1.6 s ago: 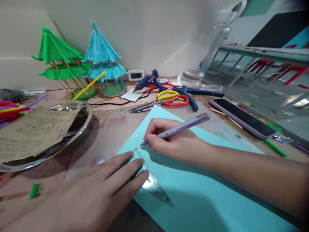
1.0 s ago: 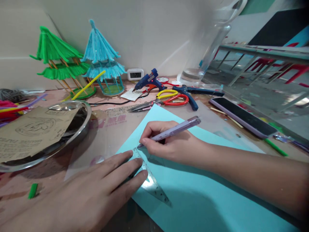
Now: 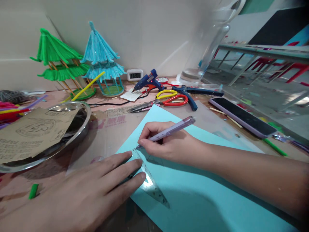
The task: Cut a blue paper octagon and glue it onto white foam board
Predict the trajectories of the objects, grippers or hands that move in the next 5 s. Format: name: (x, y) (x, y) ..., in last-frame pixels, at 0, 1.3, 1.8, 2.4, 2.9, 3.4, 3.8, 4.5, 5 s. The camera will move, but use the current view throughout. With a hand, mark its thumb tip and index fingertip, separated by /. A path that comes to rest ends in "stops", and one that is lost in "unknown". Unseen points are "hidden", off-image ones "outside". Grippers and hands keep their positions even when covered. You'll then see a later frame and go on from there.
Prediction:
purple mechanical pencil: (166, 133) (167, 132) (169, 137) (170, 135) (170, 135) (170, 135) (169, 135) (204, 100) (182, 110)
clear triangular ruler: (147, 180) (147, 179) (146, 179) (147, 179) (147, 179) (146, 179) (146, 180) (143, 197) (145, 186)
light blue paper sheet: (197, 180) (197, 180) (197, 180) (197, 180) (197, 180) (197, 180) (197, 180) (197, 180) (194, 170)
left hand: (105, 185)/(144, 180) (112, 192)/(147, 177) (104, 186)/(144, 179) (108, 186)/(145, 177) (104, 187)/(144, 179) unknown
right hand: (142, 145)/(144, 147) (141, 144)/(144, 147) (142, 150)/(145, 152) (147, 154)/(152, 156) unknown

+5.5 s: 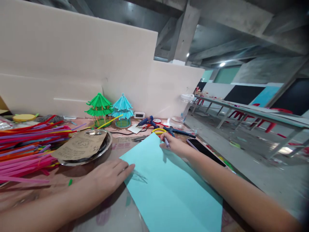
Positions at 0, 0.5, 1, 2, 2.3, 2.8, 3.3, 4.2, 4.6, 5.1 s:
purple mechanical pencil: (166, 141) (175, 157) (169, 140) (157, 148) (157, 147) (157, 148) (157, 148) (156, 148) stops
clear triangular ruler: (135, 175) (138, 176) (137, 177) (138, 179) (139, 180) (140, 183) (140, 183) (140, 184) (140, 184) (140, 181)
light blue paper sheet: (167, 180) (154, 193) stops
left hand: (114, 172)/(134, 168) (117, 177)/(136, 171) (124, 177)/(138, 175) (126, 177)/(139, 176) (125, 182)/(139, 176) (117, 186)/(139, 177) (122, 183)/(140, 179) (116, 186)/(139, 179) (119, 182)/(138, 180) (123, 179)/(140, 179)
right hand: (160, 146)/(162, 142) (176, 161)/(171, 155) (158, 133)/(149, 143) (143, 148)/(142, 148) (142, 148)/(142, 150) stops

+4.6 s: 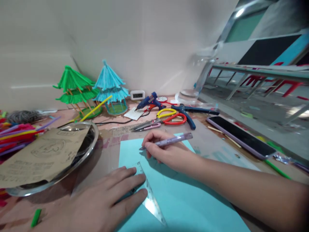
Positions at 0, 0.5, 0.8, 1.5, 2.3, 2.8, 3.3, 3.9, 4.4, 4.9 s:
left hand: (116, 199)/(146, 193) (120, 198)/(148, 193) (120, 204)/(148, 194) (117, 206)/(147, 195) (110, 205)/(148, 194) (111, 207)/(146, 195) (114, 205)/(146, 195) (118, 212)/(147, 194) (114, 206)/(147, 193) (116, 209)/(148, 196)
right hand: (144, 145)/(145, 147) (145, 146)/(145, 148) (145, 145)/(145, 148) (144, 145)/(144, 148) (143, 145)/(144, 148) (143, 145)/(144, 148) (144, 146)/(145, 149) (146, 149)/(146, 151) (147, 158)/(149, 160) (146, 157)/(148, 160)

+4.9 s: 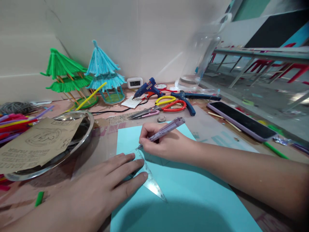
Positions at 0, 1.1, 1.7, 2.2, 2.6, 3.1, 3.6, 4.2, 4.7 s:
purple mechanical pencil: (162, 133) (162, 133) (161, 131) (163, 132) (164, 134) (164, 134) (167, 121) (165, 130) (163, 130)
clear triangular ruler: (147, 179) (147, 177) (147, 177) (147, 177) (147, 177) (147, 178) (143, 185) (142, 187) (143, 189)
left hand: (116, 191)/(146, 178) (111, 189)/(144, 177) (113, 188)/(146, 177) (114, 189)/(145, 176) (116, 188)/(147, 174) (112, 187)/(146, 177) (113, 191)/(142, 178) (132, 203)/(142, 182) (135, 212)/(143, 185)
right hand: (144, 143)/(145, 146) (144, 144)/(146, 145) (144, 143)/(146, 144) (145, 146)/(148, 148) (147, 151)/(150, 153) (149, 155)/(151, 155) (145, 128)/(146, 132) (156, 131)/(156, 126) (158, 138)/(155, 128)

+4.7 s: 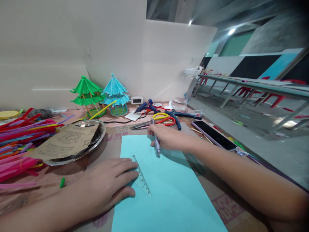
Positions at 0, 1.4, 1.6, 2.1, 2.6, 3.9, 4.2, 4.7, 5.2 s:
light blue paper sheet: (156, 183) (151, 171) (154, 171) (155, 172) (150, 172) (147, 169) stops
left hand: (133, 190)/(139, 176) (132, 186)/(135, 177) (134, 187)/(135, 173) (133, 181)/(137, 172) (131, 175)/(136, 170) (121, 185)/(142, 178) (120, 183)/(141, 175) stops
right hand: (152, 145)/(151, 137) (153, 138)/(154, 134) (157, 139)/(156, 135) (158, 137)/(157, 133) (153, 135)/(157, 131) (143, 133)/(139, 141) stops

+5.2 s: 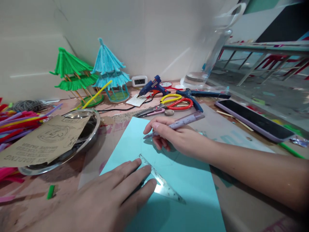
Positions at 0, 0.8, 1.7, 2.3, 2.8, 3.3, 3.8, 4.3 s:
purple mechanical pencil: (174, 126) (174, 127) (173, 127) (173, 128) (173, 127) (173, 127) (172, 137) hidden
left hand: (124, 192)/(153, 182) (120, 191)/(152, 183) (131, 186)/(154, 182) (132, 192)/(153, 183) (121, 192)/(155, 185) (122, 192)/(154, 185) (133, 187)/(153, 184) (135, 186)/(153, 183)
right hand: (150, 123)/(146, 135) (150, 124)/(146, 136) (150, 125)/(146, 136) (149, 124)/(146, 136) (149, 125)/(146, 136) (149, 125)/(146, 136) (147, 145)/(155, 145) unknown

